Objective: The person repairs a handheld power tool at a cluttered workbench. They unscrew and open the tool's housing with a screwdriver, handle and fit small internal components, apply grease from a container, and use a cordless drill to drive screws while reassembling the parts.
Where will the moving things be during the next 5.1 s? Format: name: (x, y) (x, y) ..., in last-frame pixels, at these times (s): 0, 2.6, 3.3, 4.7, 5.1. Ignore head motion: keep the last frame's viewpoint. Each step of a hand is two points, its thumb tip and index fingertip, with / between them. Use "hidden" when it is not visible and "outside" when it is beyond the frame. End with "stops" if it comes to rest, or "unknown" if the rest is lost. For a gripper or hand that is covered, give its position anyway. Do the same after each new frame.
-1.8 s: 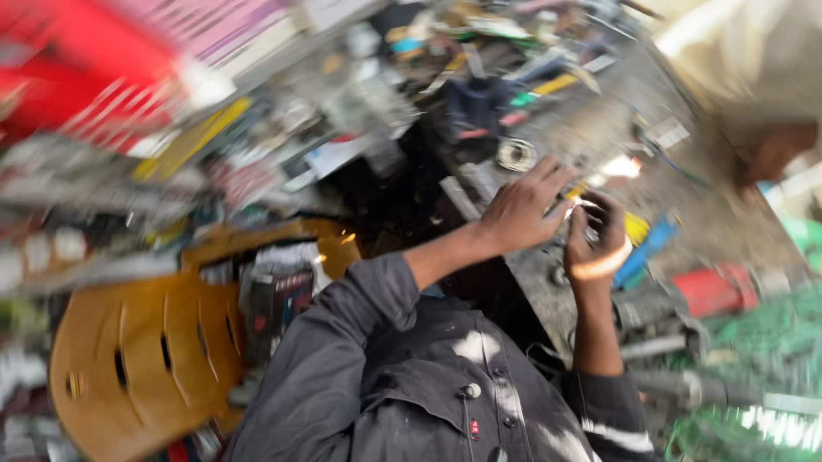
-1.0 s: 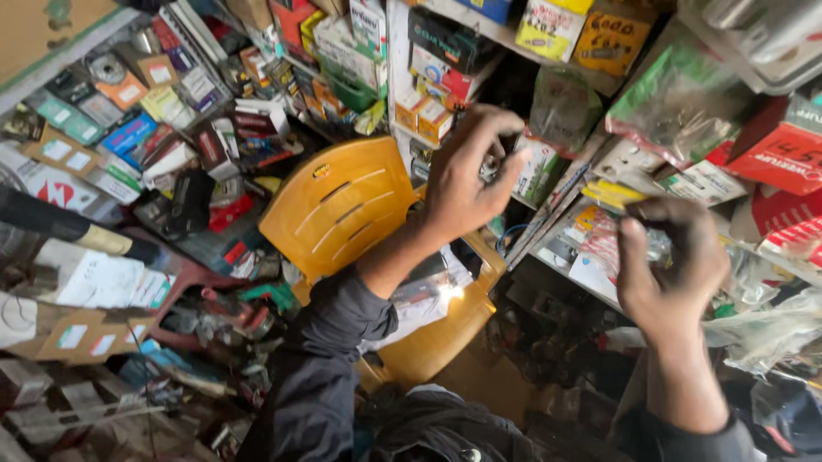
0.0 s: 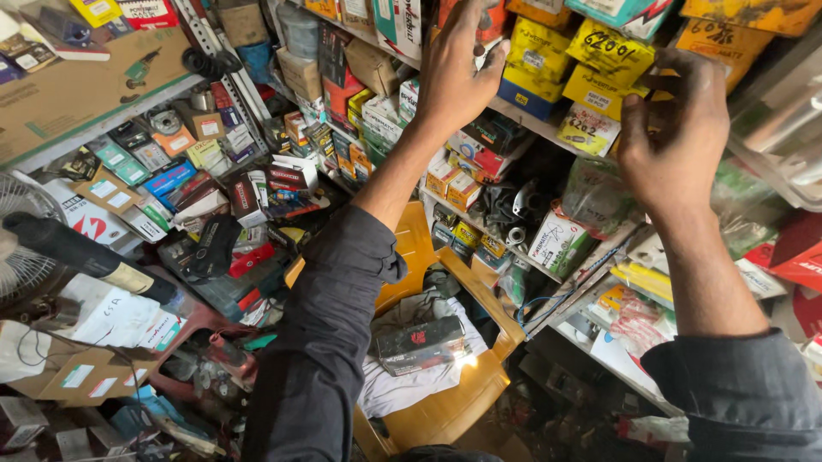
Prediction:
orange and white armature carton: hidden (459, 129) (661, 337) outside outside
left hand: (503, 43)/outside (408, 183)/(374, 78) (601, 276)/(653, 265) outside outside
right hand: (637, 102)/(661, 69) (491, 147)/(500, 72) (675, 383)/(667, 345) outside outside

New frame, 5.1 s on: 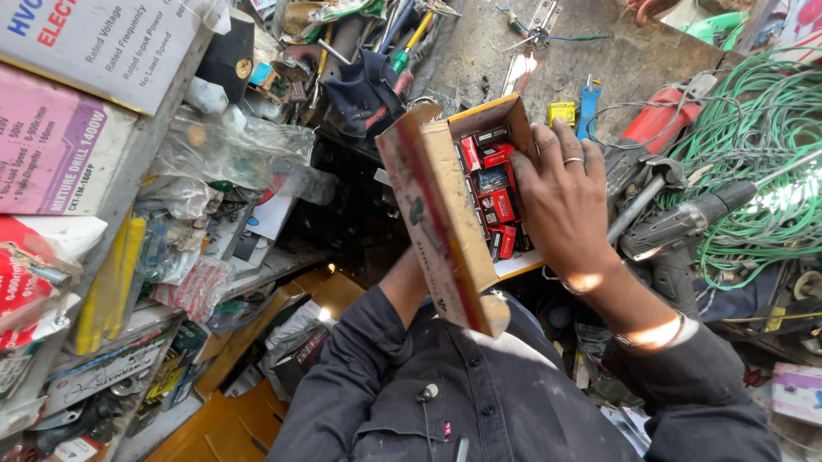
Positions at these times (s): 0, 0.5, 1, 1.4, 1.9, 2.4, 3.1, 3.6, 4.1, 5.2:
orange and white armature carton: (478, 195) (447, 183) (438, 187) (515, 144) (488, 147) (462, 150) (331, 328) (361, 354) (361, 376) hidden
small red and black bearing box: hidden (647, 127) hidden hidden hidden hidden (553, 153) (531, 150) (517, 159) (531, 186)
small yellow box: (561, 114) (561, 114) (561, 109) (469, 226) (387, 330) (329, 404) hidden hidden hidden hidden
left hand: (444, 166)/(490, 157) (438, 168)/(479, 164) (413, 187)/(449, 179) (444, 126)/(480, 113) unknown
right hand: (521, 180)/(514, 149) (654, 122)/(666, 103) (551, 124)/(566, 96) (508, 183)/(509, 184) (384, 330)/(387, 318) (432, 267)/(431, 264) (555, 156)/(548, 132) (529, 164)/(533, 135) (523, 166)/(516, 137) (547, 189)/(540, 181)

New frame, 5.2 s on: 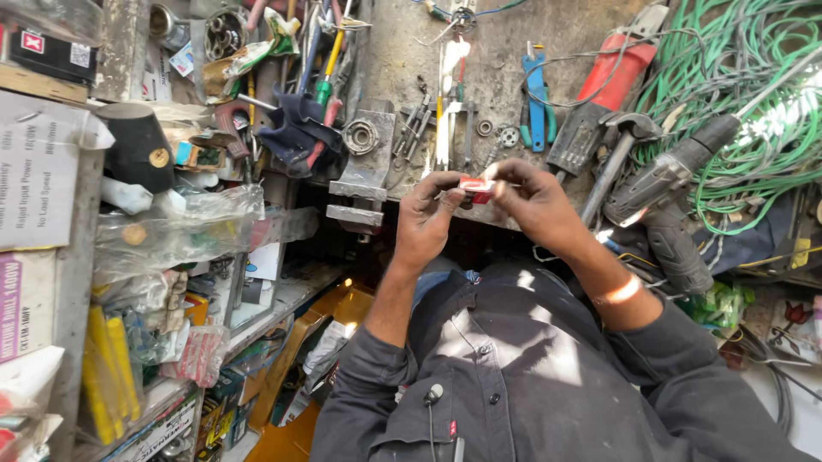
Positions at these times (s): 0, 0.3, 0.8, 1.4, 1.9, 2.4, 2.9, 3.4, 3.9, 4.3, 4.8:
small red and black bearing box: (477, 189) (447, 167) (434, 169) (449, 156) (470, 164) (494, 122) (484, 129) (471, 138) (446, 141) hidden hidden
red and clear plastic bearing wrapper: hidden hidden hidden hidden hidden hidden hidden hidden (503, 130) (474, 165) (456, 187)
small steel ball bearing: hidden hidden hidden hidden hidden hidden hidden hidden (502, 130) (471, 168) (449, 189)
left hand: (462, 193)/(468, 179) (437, 193)/(426, 150) (416, 180)/(420, 146) (449, 172)/(442, 131) (469, 181)/(466, 136) (477, 172)/(495, 135) (497, 175)/(521, 127) (475, 157)/(484, 140) (452, 158)/(450, 133) (456, 200)/(445, 161) (439, 179)/(446, 175)
right hand: (494, 188)/(489, 179) (457, 182)/(461, 170) (442, 182)/(443, 163) (474, 154)/(468, 136) (489, 161)/(486, 145) (521, 134)/(493, 129) (530, 118)/(493, 115) (524, 114)/(492, 112) (517, 122)/(502, 111) (484, 162)/(483, 150) (474, 176)/(463, 177)

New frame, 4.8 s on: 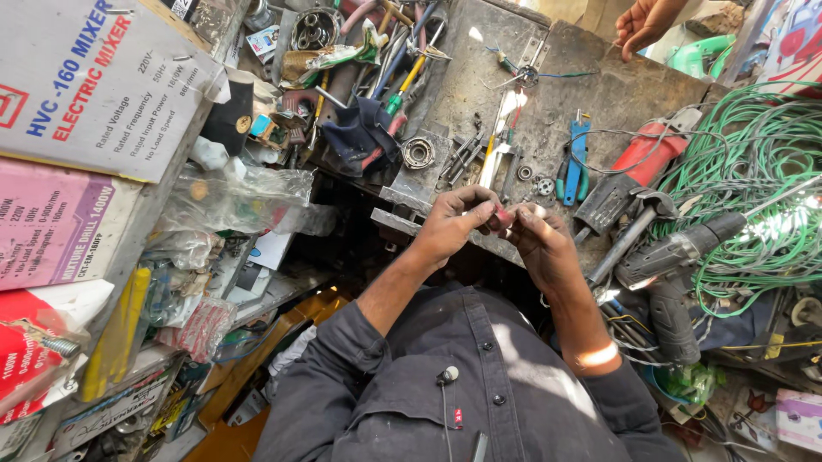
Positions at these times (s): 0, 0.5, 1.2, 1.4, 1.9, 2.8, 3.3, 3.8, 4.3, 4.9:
red and clear plastic bearing wrapper: (498, 219) (494, 225) (481, 211) (477, 205) (490, 210) (450, 218) stops
small steel ball bearing: (498, 219) (495, 221) (482, 211) (477, 204) (498, 205) (414, 152) stops
left hand: (492, 208)/(499, 206) (494, 212)/(499, 211) (482, 181)/(489, 188) (476, 174)/(484, 179) (490, 200)/(494, 191) (418, 172)/(403, 134) (419, 172)/(405, 135) (419, 172)/(408, 137) stops
right hand: (526, 213)/(514, 212) (503, 221)/(505, 214) (490, 223)/(491, 217) (493, 231)/(494, 224) (499, 212)/(494, 200) (418, 149)/(422, 140) (423, 143)/(428, 139) (421, 149)/(441, 142) (418, 149)/(436, 145) (575, 190)/(585, 188)

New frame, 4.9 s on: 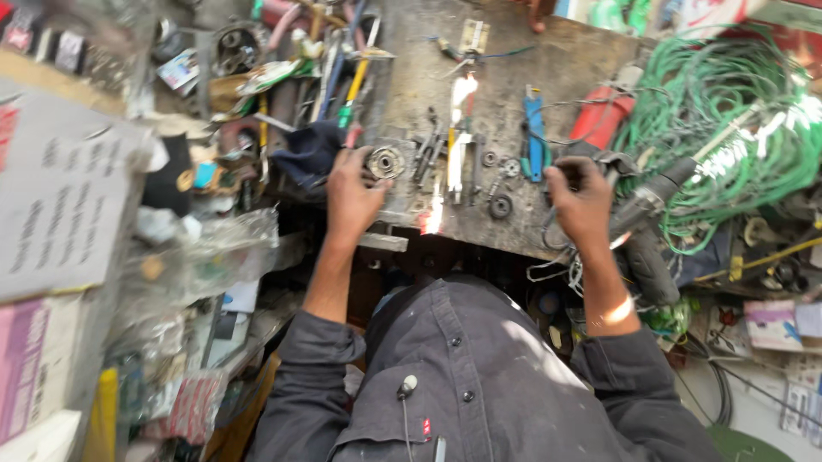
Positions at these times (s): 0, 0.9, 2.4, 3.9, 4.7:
claw hammer: (609, 167) (605, 154) (398, 154) stops
right hand: (547, 170)/(555, 165) (586, 177)/(595, 158) (408, 175)/(405, 146) (408, 176)/(404, 149) (406, 179)/(403, 158)

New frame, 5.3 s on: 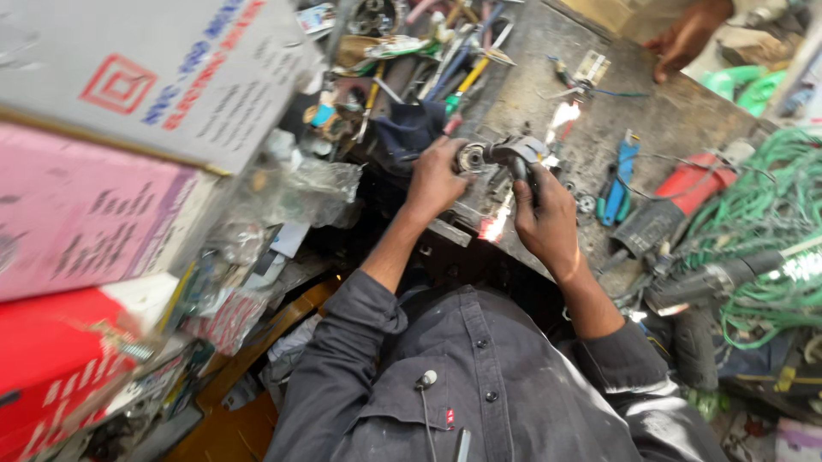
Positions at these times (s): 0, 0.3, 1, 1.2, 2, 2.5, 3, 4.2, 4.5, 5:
claw hammer: (518, 162) (660, 177) (651, 179) (650, 178) stops
black ring-shaped part: (582, 89) (582, 89) (582, 89) (582, 89) (578, 83) (579, 82) (638, 68) (543, 117) (538, 127) (505, 145)
dark blue rag: (407, 132) (407, 132) (407, 132) (407, 132) (407, 132) (407, 132) (407, 132) (407, 132) (381, 145) (407, 123)
left hand: (476, 178)/(469, 142) (482, 182)/(466, 150) (483, 182)/(471, 148) (483, 183)/(471, 150) (480, 180)/(466, 142) (479, 181)/(466, 144) (478, 179)/(465, 143) (508, 138)/(504, 130) (444, 100)/(430, 74) (440, 139)/(439, 105)
right hand: (522, 182)/(532, 162) (645, 200)/(672, 173) (638, 185)/(658, 167) (612, 126)/(619, 116) (585, 81)/(582, 80) (585, 74)/(586, 78) (616, 60)/(622, 54) (561, 121)/(572, 107) (551, 131)/(563, 117) (492, 160)/(497, 143)

